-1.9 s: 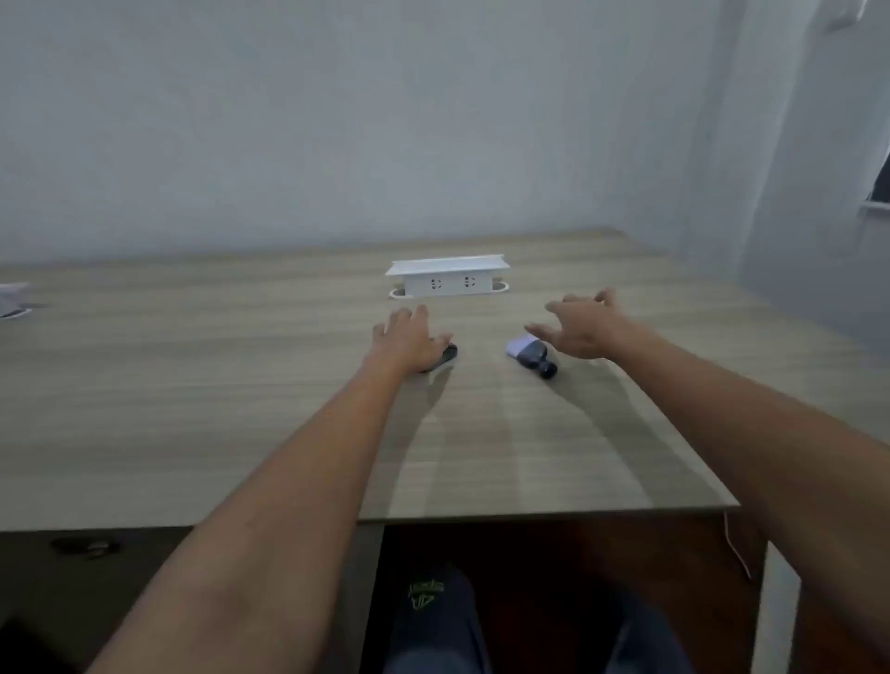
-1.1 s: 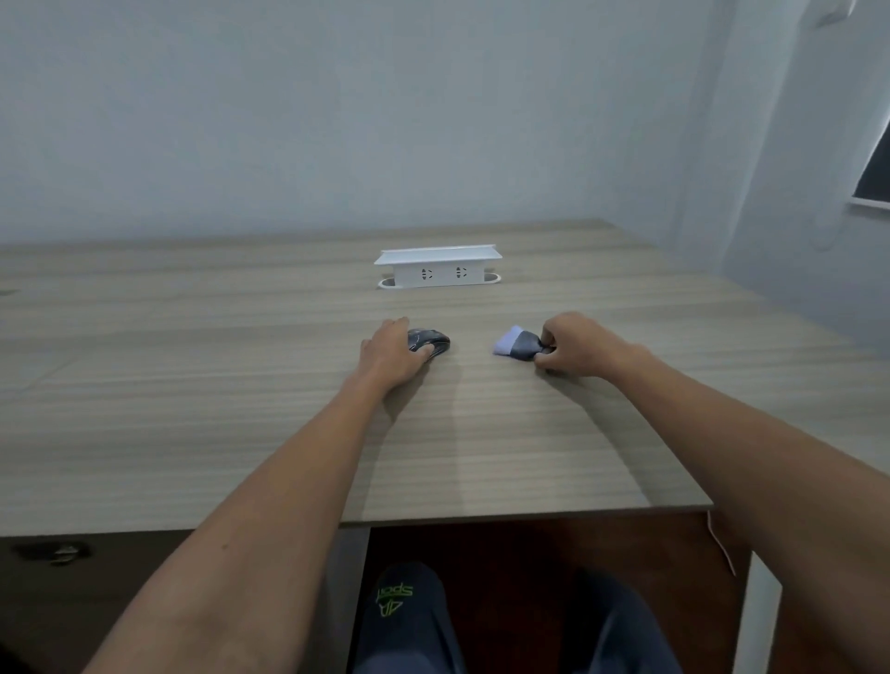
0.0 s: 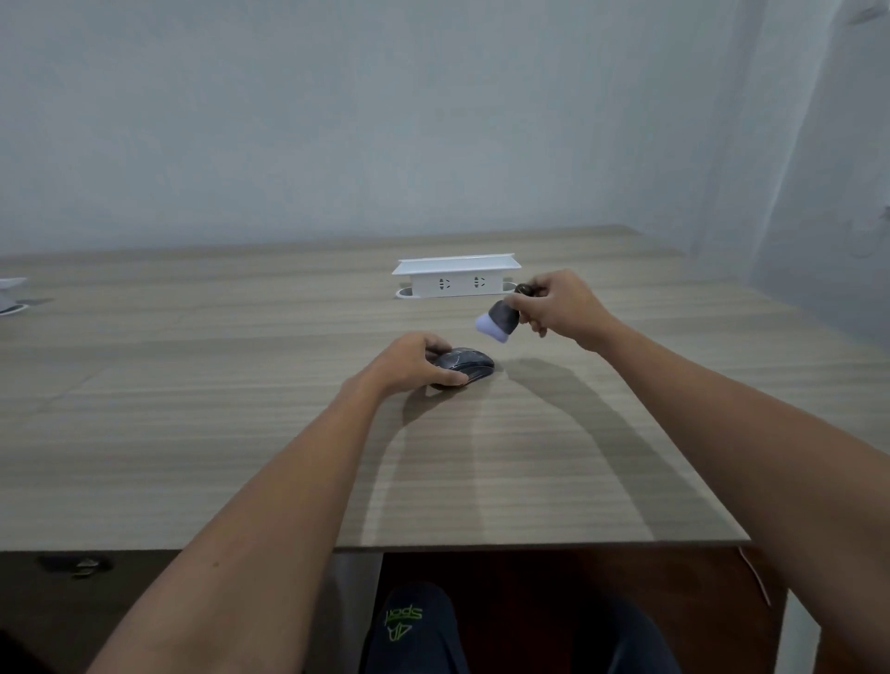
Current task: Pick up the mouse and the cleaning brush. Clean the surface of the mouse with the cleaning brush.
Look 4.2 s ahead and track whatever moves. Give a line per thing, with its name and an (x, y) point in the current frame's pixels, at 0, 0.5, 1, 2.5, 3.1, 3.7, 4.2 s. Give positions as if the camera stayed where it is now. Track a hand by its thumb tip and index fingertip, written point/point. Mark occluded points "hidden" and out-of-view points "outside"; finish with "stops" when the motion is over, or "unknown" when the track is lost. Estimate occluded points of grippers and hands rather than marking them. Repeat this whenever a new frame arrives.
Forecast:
dark cleaning brush with pale bristles: (505, 315) (498, 331) (510, 335) (509, 340) (505, 331) (497, 330) (494, 336)
right hand: (511, 302)/(521, 313) (508, 316)/(513, 327) (513, 322)/(516, 330) (509, 327)/(515, 337) (500, 317)/(505, 328) stops

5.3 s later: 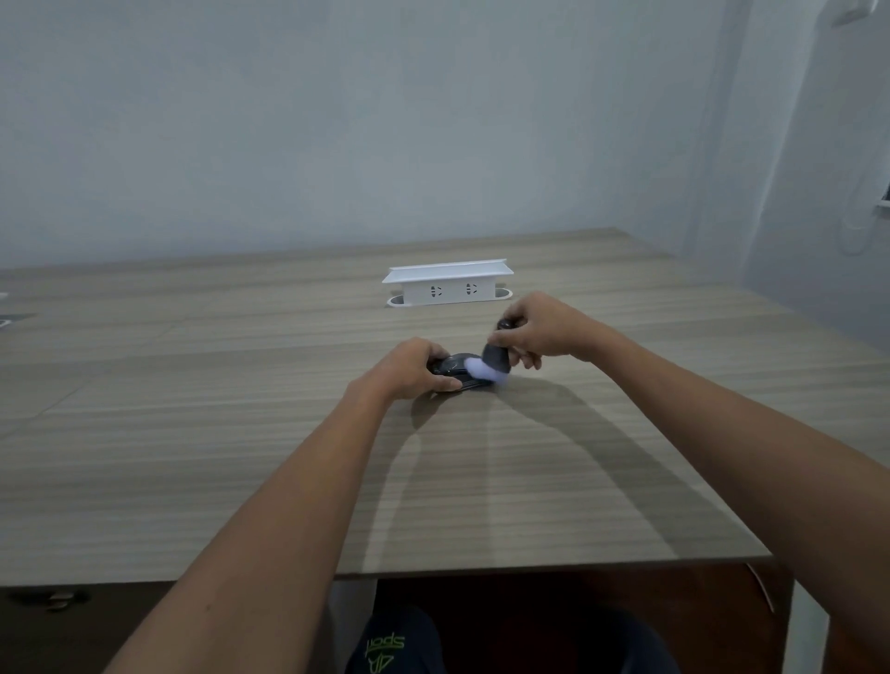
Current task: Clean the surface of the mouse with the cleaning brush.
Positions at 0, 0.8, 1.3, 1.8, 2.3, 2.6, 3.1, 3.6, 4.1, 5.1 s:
left hand: (459, 384)/(452, 375) (461, 385)/(453, 375) (459, 384)/(455, 372) (465, 367)/(453, 369) (462, 361)/(457, 362) stops

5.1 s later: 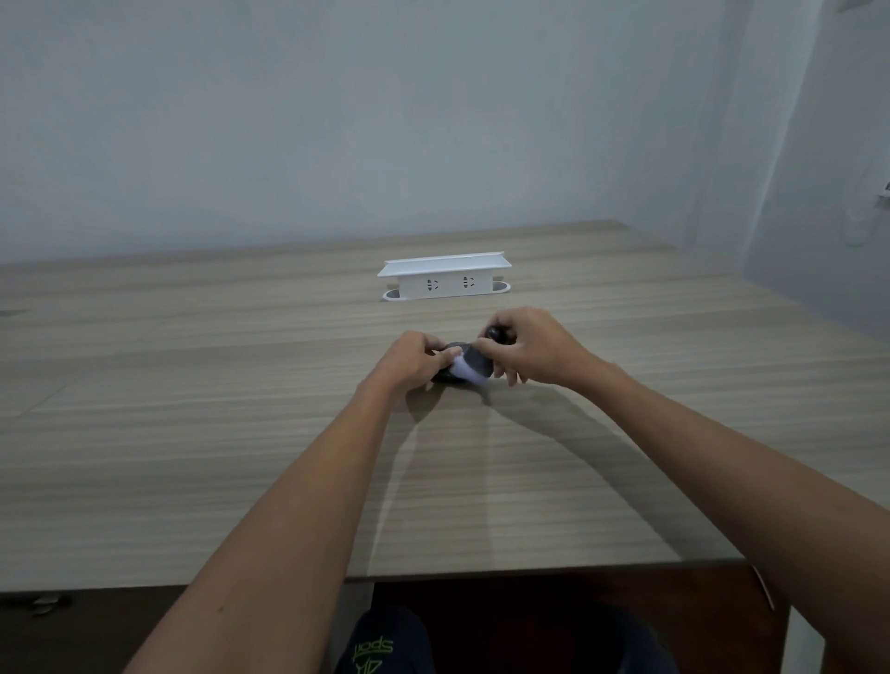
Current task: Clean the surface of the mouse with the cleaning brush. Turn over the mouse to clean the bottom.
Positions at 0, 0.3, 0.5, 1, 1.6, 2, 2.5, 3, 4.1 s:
dark cleaning brush with pale bristles: (480, 357) (487, 356) (486, 346) (500, 334) (494, 324) (472, 323) (501, 329) (489, 331) (496, 327)
left hand: (456, 349)/(454, 357) (456, 349)/(453, 357) (456, 349)/(453, 356) (454, 346)/(452, 356) (454, 349)/(455, 355) (455, 348)/(456, 353) (455, 347)/(457, 353) (445, 325)/(438, 357) (443, 379)/(456, 343)
right hand: (486, 343)/(490, 350) (489, 340)/(496, 347) (487, 331)/(495, 340) (500, 320)/(506, 329) (492, 314)/(502, 322) (476, 312)/(484, 320) (508, 323)/(520, 332) (502, 320)/(501, 338) (502, 312)/(506, 323)

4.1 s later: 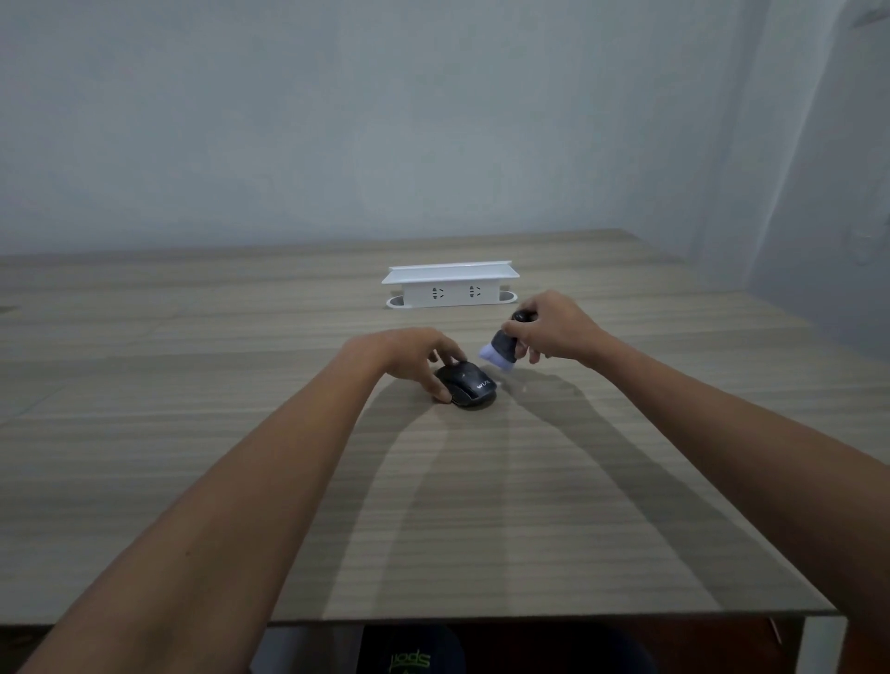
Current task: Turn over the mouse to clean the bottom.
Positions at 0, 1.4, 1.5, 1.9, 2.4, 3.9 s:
dark cleaning brush with pale bristles: (506, 343) (480, 346) (495, 350) (511, 346) stops
left hand: (450, 397)/(464, 358) (465, 404)/(455, 373) (468, 403)/(455, 374) (471, 404)/(451, 375) (473, 404)/(449, 376) (484, 399)/(440, 383)
right hand: (513, 328)/(516, 339) (488, 334)/(492, 346) (498, 339)/(508, 351) (506, 337)/(519, 347) (516, 345)/(519, 356) (518, 342)/(523, 352)

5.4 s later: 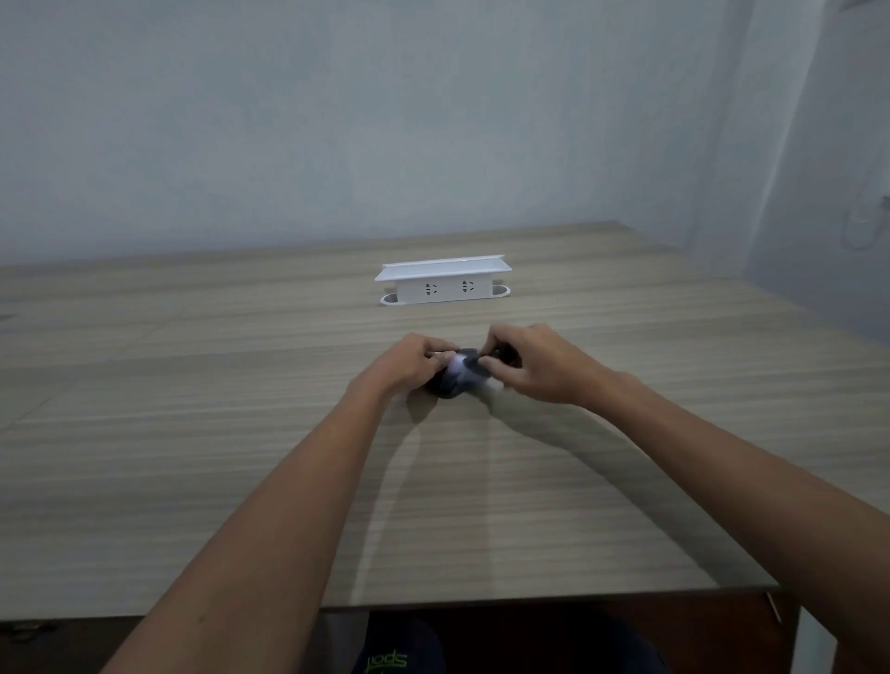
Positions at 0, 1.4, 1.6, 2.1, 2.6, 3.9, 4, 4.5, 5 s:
dark cleaning brush with pale bristles: (478, 363) (494, 350) (476, 370) (494, 354) (502, 347) (503, 343) (506, 343) (501, 362) (489, 361)
left hand: (451, 356)/(459, 350) (450, 356)/(456, 349) (450, 357)/(456, 352) (451, 357)/(457, 350) (450, 357)/(456, 350) (430, 378)/(462, 340) (433, 389)/(473, 350) (439, 395)/(458, 361) (442, 393)/(460, 355)
right hand: (485, 360)/(492, 359) (494, 350)/(497, 348) (478, 368)/(478, 366) (491, 350)/(493, 351) (496, 345)/(498, 346) (503, 328)/(506, 335) (507, 328)/(510, 335) (500, 346)/(504, 352) (486, 352)/(487, 356)

